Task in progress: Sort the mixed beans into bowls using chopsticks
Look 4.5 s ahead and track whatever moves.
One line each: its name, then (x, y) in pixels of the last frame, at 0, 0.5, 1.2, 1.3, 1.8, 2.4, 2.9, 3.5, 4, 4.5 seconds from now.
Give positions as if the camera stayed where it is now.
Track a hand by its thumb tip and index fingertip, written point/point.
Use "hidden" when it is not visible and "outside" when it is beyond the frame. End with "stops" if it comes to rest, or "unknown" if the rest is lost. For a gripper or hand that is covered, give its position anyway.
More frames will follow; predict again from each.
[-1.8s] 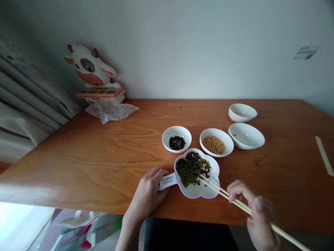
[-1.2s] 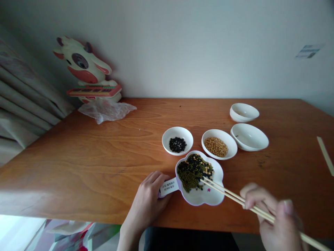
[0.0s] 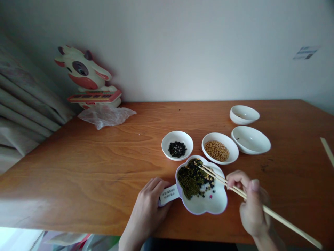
pair of wooden chopsticks: (253, 200) (256, 196) (254, 199) (255, 201) (252, 202) (252, 207) (255, 209) (253, 203) (255, 206) (253, 215)
right hand: (256, 185)/(230, 191) (274, 185)/(233, 188) (253, 183)/(230, 190) (255, 183)/(232, 191) (250, 185)/(230, 192) (247, 190)/(229, 194) (248, 190)/(231, 198) (252, 185)/(231, 193) (257, 189)/(232, 195) (237, 192)/(228, 199)

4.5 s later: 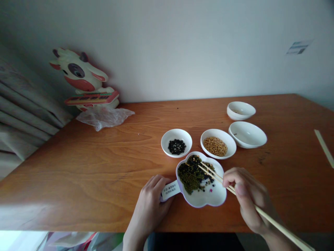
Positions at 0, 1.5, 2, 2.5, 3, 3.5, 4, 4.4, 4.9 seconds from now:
pair of wooden chopsticks: (250, 204) (245, 206) (247, 207) (260, 189) (249, 185) (249, 192) (250, 196) (254, 200) (248, 198)
right hand: (235, 184)/(227, 190) (230, 194)/(225, 197) (229, 187)/(223, 195) (272, 175)/(241, 186) (270, 171)/(233, 181) (269, 177)/(232, 186) (266, 182)/(231, 190) (274, 188)/(234, 192) (265, 187)/(229, 191)

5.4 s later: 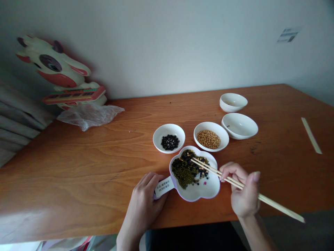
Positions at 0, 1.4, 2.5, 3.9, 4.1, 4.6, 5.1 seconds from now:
pair of wooden chopsticks: (243, 188) (242, 187) (242, 191) (244, 185) (244, 184) (242, 180) (239, 175)
right hand: (259, 174)/(224, 182) (260, 175)/(224, 182) (256, 178)/(223, 184) (253, 169)/(225, 182) (254, 169)/(225, 181) (255, 164)/(224, 177) (251, 159)/(221, 173)

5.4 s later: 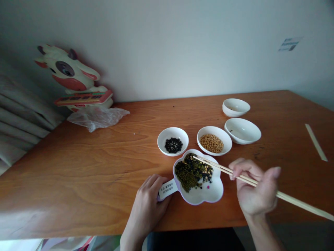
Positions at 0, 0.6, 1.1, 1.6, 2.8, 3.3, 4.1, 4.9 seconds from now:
pair of wooden chopsticks: (258, 185) (231, 141) (224, 156) (217, 162) (219, 154) (222, 153) (221, 156) (224, 160)
right hand: (279, 168)/(234, 178) (217, 128)/(210, 154) (203, 150)/(210, 165) (204, 156)/(207, 174) (209, 145)/(208, 167) (203, 145)/(207, 168) (202, 149)/(205, 169) (221, 153)/(212, 169)

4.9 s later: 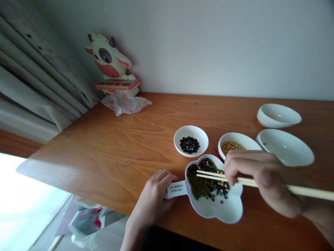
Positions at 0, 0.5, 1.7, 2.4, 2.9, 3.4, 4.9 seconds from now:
pair of wooden chopsticks: (261, 184) (253, 190) (263, 166) (253, 167) (256, 151) (264, 162) (265, 160)
right hand: (263, 175)/(238, 188) (229, 181)/(226, 193) (272, 168)/(251, 177) (242, 163)/(231, 174) (306, 130)/(247, 155) (249, 150)/(236, 171) (244, 147)/(236, 169)

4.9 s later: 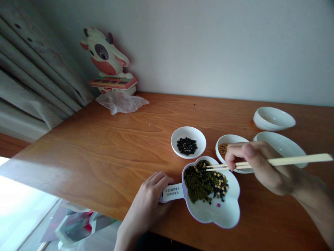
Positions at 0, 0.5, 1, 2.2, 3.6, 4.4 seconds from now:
pair of wooden chopsticks: (264, 163) (266, 156) (275, 168) (269, 170) (291, 174) (275, 172)
right hand: (242, 150)/(234, 172) (325, 133)/(256, 162) (255, 156)/(245, 178) (241, 157)/(241, 178) (255, 162)/(261, 184) (244, 162)/(252, 182)

